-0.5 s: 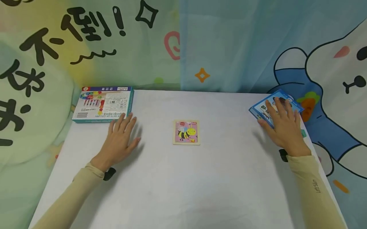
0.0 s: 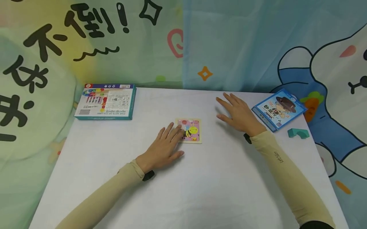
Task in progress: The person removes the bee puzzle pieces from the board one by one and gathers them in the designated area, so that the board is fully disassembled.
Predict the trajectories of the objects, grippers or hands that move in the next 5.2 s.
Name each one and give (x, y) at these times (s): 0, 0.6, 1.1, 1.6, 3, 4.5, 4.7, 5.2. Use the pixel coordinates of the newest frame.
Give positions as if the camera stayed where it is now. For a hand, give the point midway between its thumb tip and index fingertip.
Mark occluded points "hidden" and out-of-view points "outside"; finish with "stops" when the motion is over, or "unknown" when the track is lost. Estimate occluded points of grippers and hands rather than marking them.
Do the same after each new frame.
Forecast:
left hand: (187, 141) (200, 144) stops
right hand: (221, 108) (193, 117) (186, 119) (185, 121) (184, 125) stops

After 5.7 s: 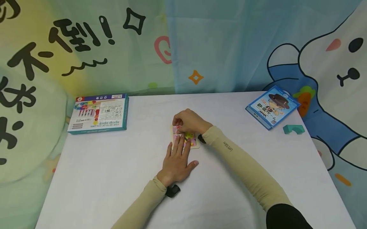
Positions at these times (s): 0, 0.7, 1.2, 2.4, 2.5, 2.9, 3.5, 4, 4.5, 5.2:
pink corner puzzle piece: (176, 129) (176, 129) (177, 129) (175, 129) (175, 129) (176, 129) (174, 130) (176, 129) (181, 121) (201, 118)
right hand: (181, 128) (181, 129) (181, 128) (179, 127) (178, 127) (179, 128) (178, 128) (179, 127) (185, 120) (207, 118)

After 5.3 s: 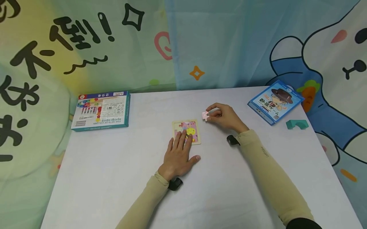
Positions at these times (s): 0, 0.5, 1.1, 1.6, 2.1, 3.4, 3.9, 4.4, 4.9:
pink corner puzzle piece: (205, 116) (213, 116) (210, 116) stops
right hand: (211, 115) (219, 115) (216, 115) (216, 115) (216, 115) (216, 115) (217, 115) (216, 115) (214, 112)

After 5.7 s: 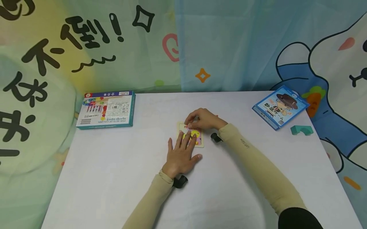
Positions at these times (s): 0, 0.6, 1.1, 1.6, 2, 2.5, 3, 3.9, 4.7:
pink and red edge puzzle piece: (188, 127) (189, 127) (189, 126) (189, 126) (189, 125) (195, 117) (202, 116) (226, 116) (227, 118)
right hand: (192, 125) (190, 127) (190, 127) (192, 125) (195, 126) (201, 119) (207, 115) (231, 114) (233, 117)

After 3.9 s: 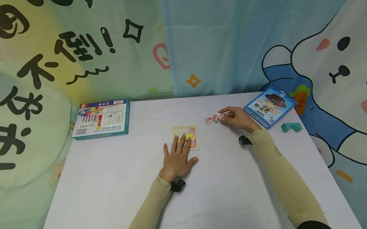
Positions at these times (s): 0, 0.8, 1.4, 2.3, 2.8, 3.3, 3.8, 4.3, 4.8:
right hand: (223, 116) (226, 118) (226, 119) (226, 119) (224, 117) (203, 122) (194, 131) stops

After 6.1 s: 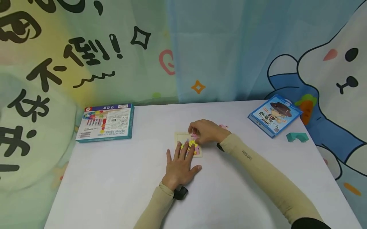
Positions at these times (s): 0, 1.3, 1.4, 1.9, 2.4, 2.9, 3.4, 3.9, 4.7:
pink and yellow corner puzzle piece: (194, 137) (194, 137) (194, 137) (200, 131) (225, 121) (236, 124) (237, 127) stops
right hand: (197, 136) (196, 136) (197, 135) (204, 130) (228, 120) (240, 121) (240, 126) stops

